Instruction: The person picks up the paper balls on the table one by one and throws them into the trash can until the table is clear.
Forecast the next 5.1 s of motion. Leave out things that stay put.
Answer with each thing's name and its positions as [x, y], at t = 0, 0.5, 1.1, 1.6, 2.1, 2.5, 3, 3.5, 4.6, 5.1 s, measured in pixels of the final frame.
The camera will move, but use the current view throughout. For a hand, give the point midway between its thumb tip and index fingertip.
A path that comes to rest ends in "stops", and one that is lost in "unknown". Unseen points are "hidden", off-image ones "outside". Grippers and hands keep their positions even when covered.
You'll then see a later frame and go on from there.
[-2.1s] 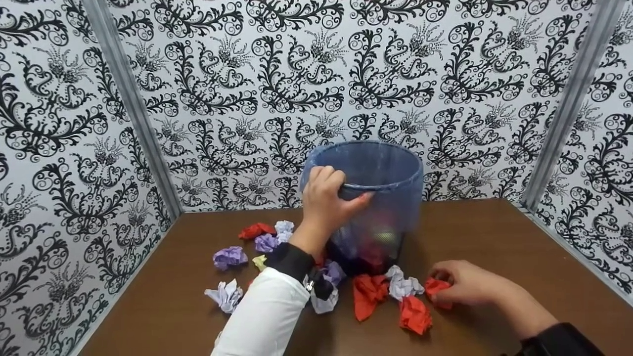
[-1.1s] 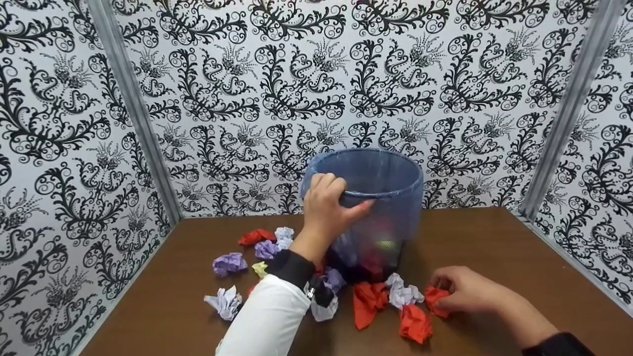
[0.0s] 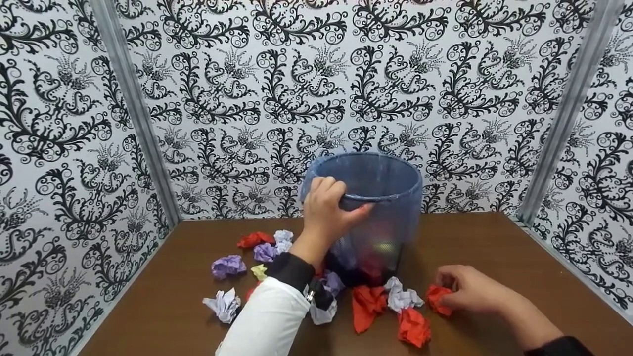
red paper ball: [440, 300] [455, 279] [465, 264] [468, 234] [460, 180] [433, 157] [401, 153] [381, 164] hidden hidden
right hand: [442, 299] [457, 280] [466, 265] [468, 236] [460, 183] [434, 158] [403, 154] [385, 164] [409, 159] [424, 192]

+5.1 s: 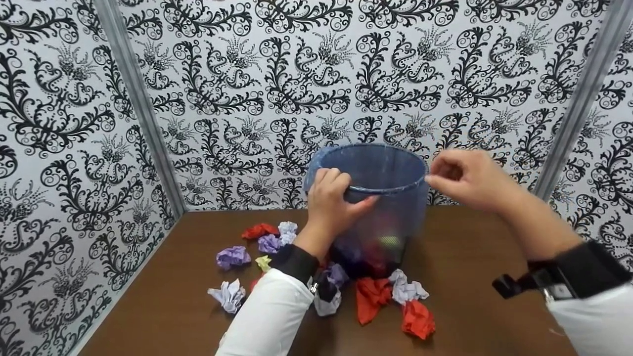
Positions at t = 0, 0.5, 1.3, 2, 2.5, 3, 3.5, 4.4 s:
white paper ball: [407, 288] [407, 288] [403, 287] [404, 286] [404, 285] [404, 285] [408, 286] [422, 271]
right hand: [431, 184] [413, 250] [405, 288] [406, 285] [407, 285] [408, 282] [411, 284] [425, 267]

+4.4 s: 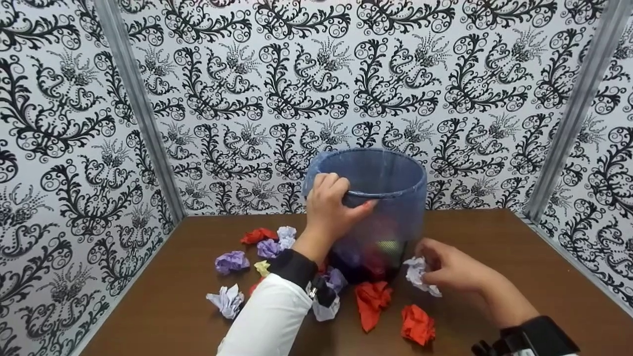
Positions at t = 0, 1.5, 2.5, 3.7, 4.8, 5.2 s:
white paper ball: [420, 275] [415, 138] [378, 148] hidden hidden hidden
right hand: [423, 271] [417, 138] [376, 145] [410, 207] [406, 308] [411, 320]

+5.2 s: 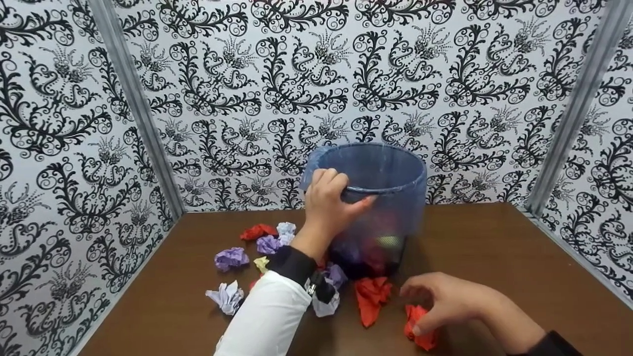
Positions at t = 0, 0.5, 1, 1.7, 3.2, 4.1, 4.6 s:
red paper ball: [421, 327] [423, 329] [426, 328] [430, 313] [445, 161] [391, 134] [383, 146]
right hand: [411, 316] [419, 328] [425, 325] [433, 313] [442, 164] [388, 137] [380, 148]

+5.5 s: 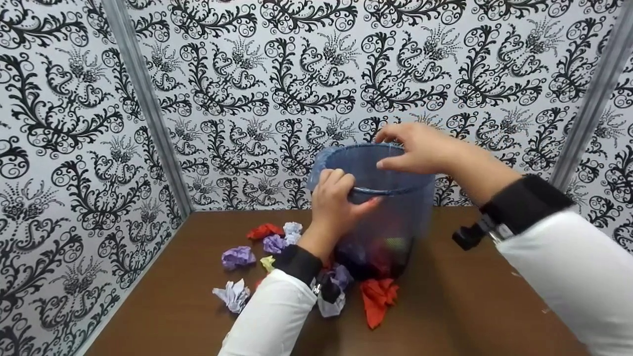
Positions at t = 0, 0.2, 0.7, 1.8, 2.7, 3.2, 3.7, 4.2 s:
right hand: [379, 158] [381, 165] [385, 213] [366, 285] [374, 311] [376, 310] [380, 309] [380, 303]

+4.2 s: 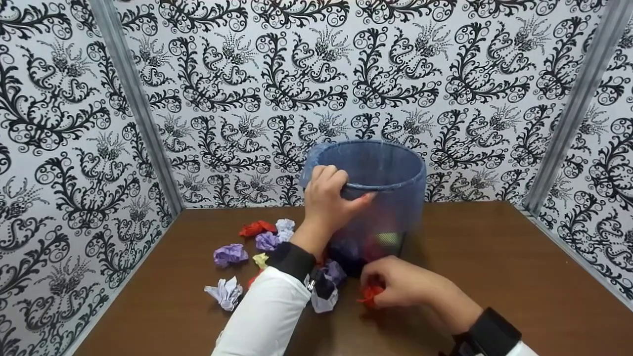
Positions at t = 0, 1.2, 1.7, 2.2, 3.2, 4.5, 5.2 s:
pointed red paper ball: [372, 294] [423, 210] [434, 162] [424, 137] [374, 141] [375, 181] [375, 181]
right hand: [373, 298] [422, 217] [429, 171] [421, 143] [375, 144] [386, 179] [393, 192]

